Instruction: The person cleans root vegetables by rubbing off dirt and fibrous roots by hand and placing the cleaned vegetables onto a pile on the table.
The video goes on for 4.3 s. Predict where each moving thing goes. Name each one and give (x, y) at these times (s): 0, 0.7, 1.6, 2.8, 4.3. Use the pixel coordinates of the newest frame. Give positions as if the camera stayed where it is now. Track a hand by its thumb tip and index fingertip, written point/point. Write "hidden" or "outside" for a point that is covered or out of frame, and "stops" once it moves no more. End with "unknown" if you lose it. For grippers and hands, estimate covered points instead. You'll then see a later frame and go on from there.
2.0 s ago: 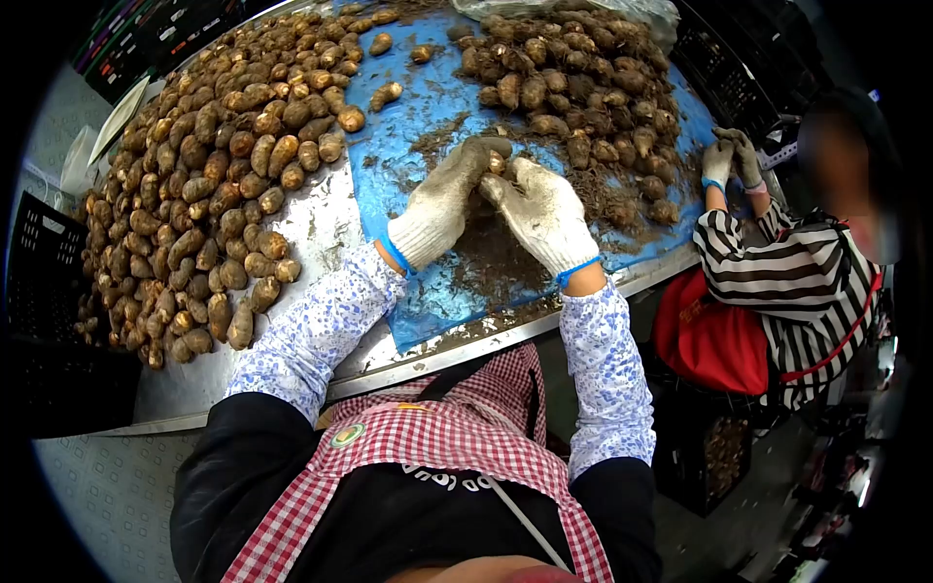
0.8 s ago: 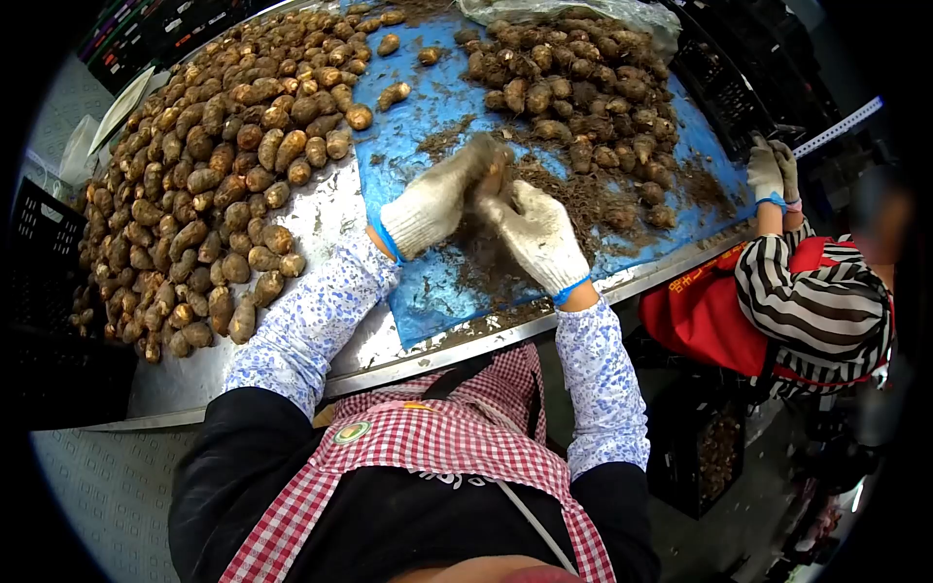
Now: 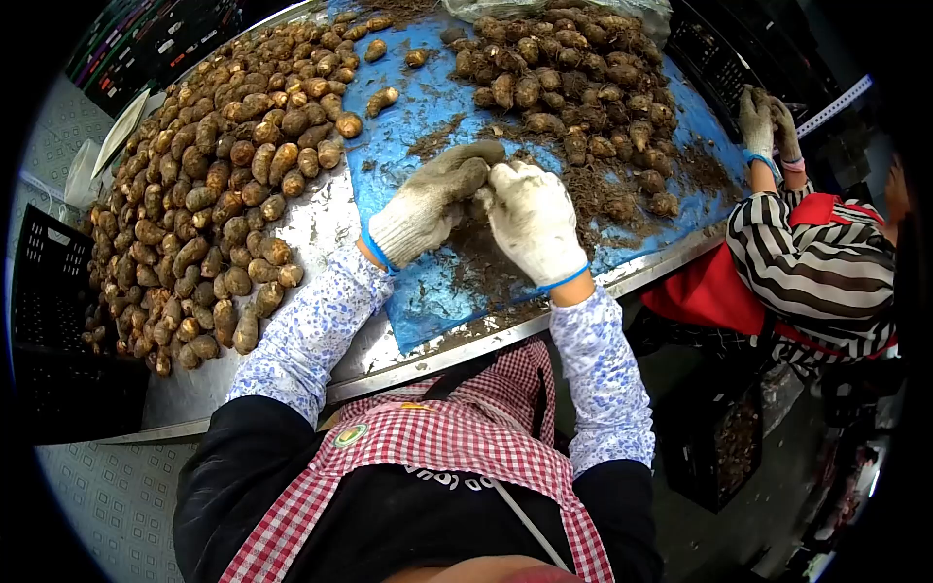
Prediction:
brown taro with a pale tip: (483, 187) (468, 172) (317, 93) hidden hidden
small brown taro: hidden hidden hidden (497, 162) (505, 183)
left hand: (480, 165)/(491, 145) (440, 147)/(476, 156) (317, 104)/(312, 75) (496, 135)/(495, 131) (501, 150)/(496, 142)
right hand: (485, 185)/(497, 185) (475, 189)/(485, 155) (511, 163)/(539, 172) (506, 135)/(494, 143) (504, 188)/(505, 156)

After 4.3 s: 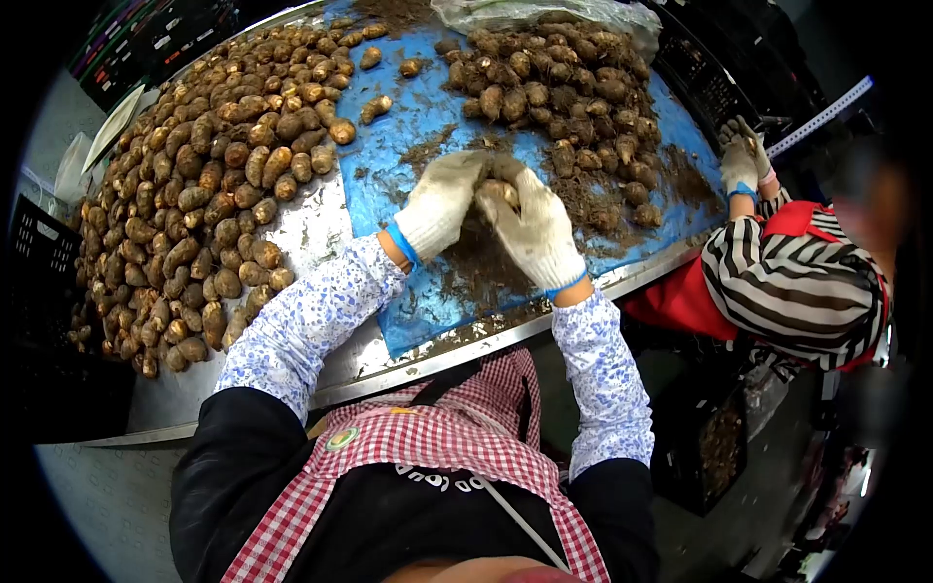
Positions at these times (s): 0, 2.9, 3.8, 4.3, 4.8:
plump hairy taro: hidden hidden (531, 79) (531, 79) (502, 133)
left hand: (494, 162)/(488, 154) (508, 45)/(498, 41) (483, 95)/(491, 79) (496, 115)/(493, 97) (466, 112)/(488, 123)
right hand: (495, 199)/(498, 168) (515, 158)/(512, 110) (539, 159)/(545, 127) (542, 156)/(546, 148) (491, 159)/(513, 111)

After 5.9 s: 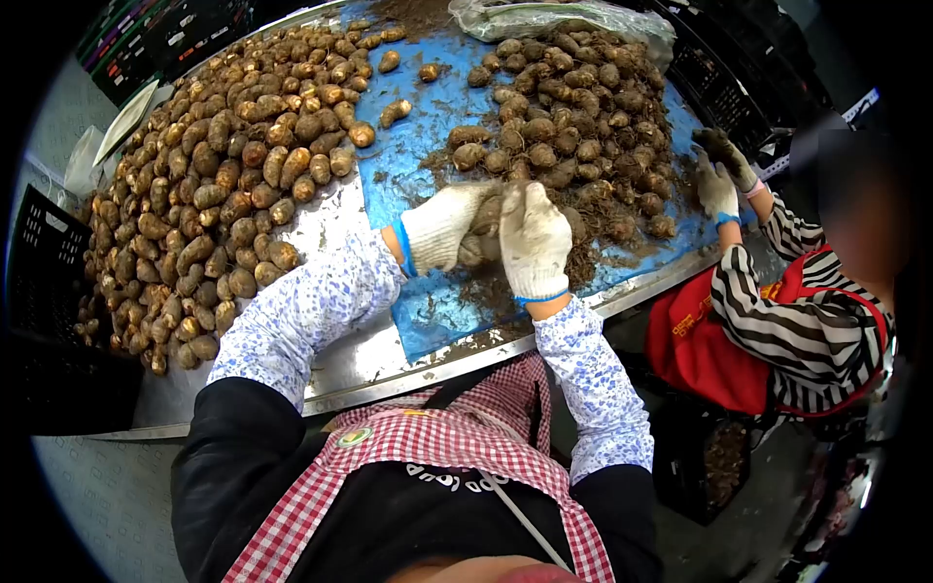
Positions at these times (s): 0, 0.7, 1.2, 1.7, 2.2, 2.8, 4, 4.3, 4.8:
plump hairy taro: (493, 213) (501, 220) (482, 189) (483, 174) (483, 195) (495, 188) (277, 94) hidden hidden
left hand: (495, 190)/(505, 198) (480, 193)/(506, 205) (462, 155)/(492, 162) (451, 160)/(487, 146) (465, 164)/(501, 172) (498, 200)/(507, 161) (266, 93)/(296, 72) (466, 118)/(468, 103) (487, 148)/(478, 143)
right hand: (514, 188)/(518, 192) (504, 229)/(495, 235) (525, 215)/(531, 207) (506, 226)/(513, 220) (517, 190)/(508, 200) (520, 194)/(518, 179) (479, 232)/(490, 243) (450, 238)/(461, 230) (528, 196)/(537, 189)

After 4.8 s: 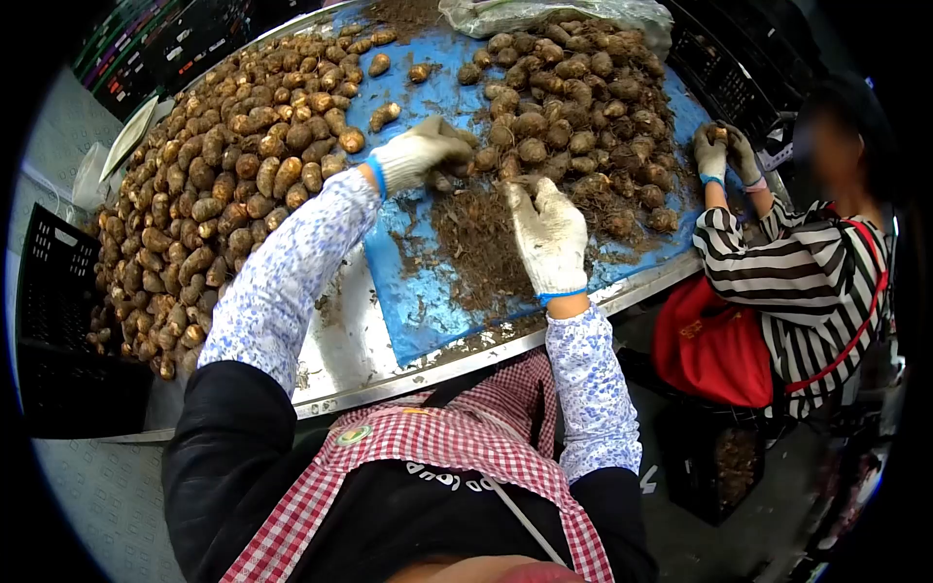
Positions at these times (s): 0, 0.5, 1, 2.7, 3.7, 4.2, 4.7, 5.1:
small taro with a pale tip: (458, 163) (467, 174) (478, 188) (302, 140) hidden hidden hidden hidden
oval reddish-brown taro: hidden hidden hidden hidden hidden (479, 184) (508, 203) (517, 200)
elongated brown taro: (452, 135) (452, 135) (452, 135) (452, 135) (436, 127) (416, 132) stops
left hand: (472, 146)/(464, 142) (481, 216)/(496, 175) (456, 167)/(476, 165) (297, 125)/(301, 108) (486, 161)/(478, 146) (464, 156)/(497, 180) (499, 182)/(509, 167) (505, 184)/(503, 162)
right hand: (512, 193)/(522, 185) (503, 199)/(468, 201) (478, 204)/(490, 191) (532, 191)/(532, 192) (538, 155)/(548, 151) (494, 185)/(495, 157) (525, 177)/(507, 182) (533, 184)/(507, 194)

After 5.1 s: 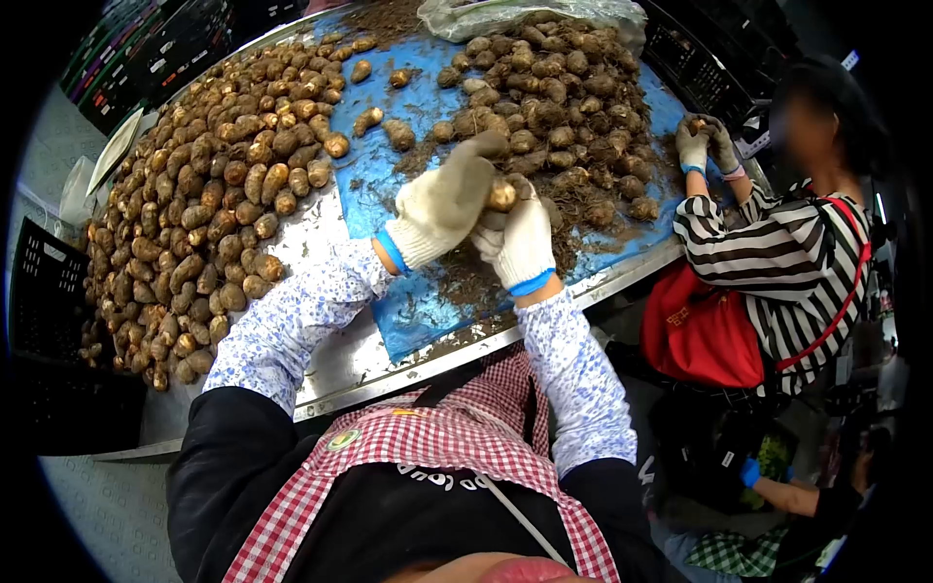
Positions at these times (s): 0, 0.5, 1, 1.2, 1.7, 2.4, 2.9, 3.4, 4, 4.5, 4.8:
oval reddish-brown taro: (500, 194) (478, 192) (485, 175) (469, 191) (483, 172) (476, 178) (475, 194) (441, 204) (337, 291) stops
oblong orange-brown taro: hidden hidden hidden hidden hidden hidden hidden hidden (478, 136) (475, 176) (469, 204)
left hand: (487, 179)/(485, 158) (461, 176)/(470, 169) (464, 165)/(465, 166) (454, 165)/(474, 170) (452, 161)/(482, 167) (463, 156)/(477, 145) (463, 157)/(478, 157) (419, 165)/(437, 166) (358, 133)/(372, 130) (465, 179)/(477, 168) (472, 214)/(473, 173)
right hand: (515, 178)/(490, 188) (486, 193)/(477, 203) (470, 197)/(466, 190) (469, 201)/(469, 208) (486, 184)/(490, 190) (478, 202)/(493, 211) (494, 188)/(496, 182) (459, 188)/(468, 186) (509, 138)/(515, 126) (526, 189)/(529, 181) (477, 184)/(478, 169)

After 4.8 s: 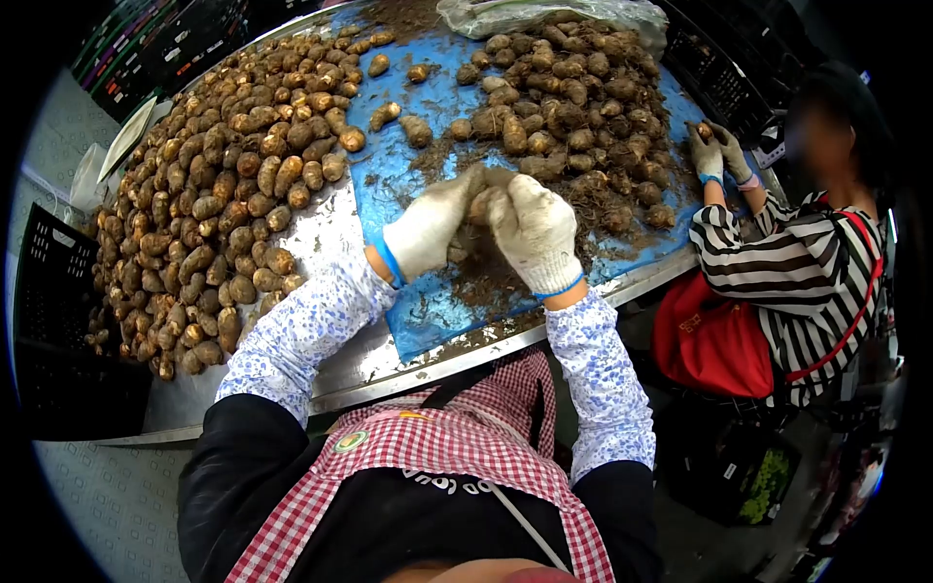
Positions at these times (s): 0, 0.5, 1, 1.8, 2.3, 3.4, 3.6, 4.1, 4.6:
oblong orange-brown taro: (487, 204) (491, 189) (519, 191) (497, 178) (498, 199) (301, 106) hidden hidden hidden
left hand: (490, 215)/(492, 173) (472, 207)/(490, 168) (514, 204)/(505, 170) (471, 170)/(487, 177) (488, 166)/(486, 166) (264, 121)/(288, 104) (163, 140)/(169, 124) (355, 124)/(360, 106) (473, 158)/(479, 137)
right hand: (497, 184)/(498, 169) (528, 182)/(526, 174) (536, 202)/(530, 182) (543, 190)/(559, 160) (497, 219)/(510, 176) (522, 182)/(527, 182) (483, 140)/(490, 137) (406, 151)/(410, 131) (474, 202)/(485, 181)

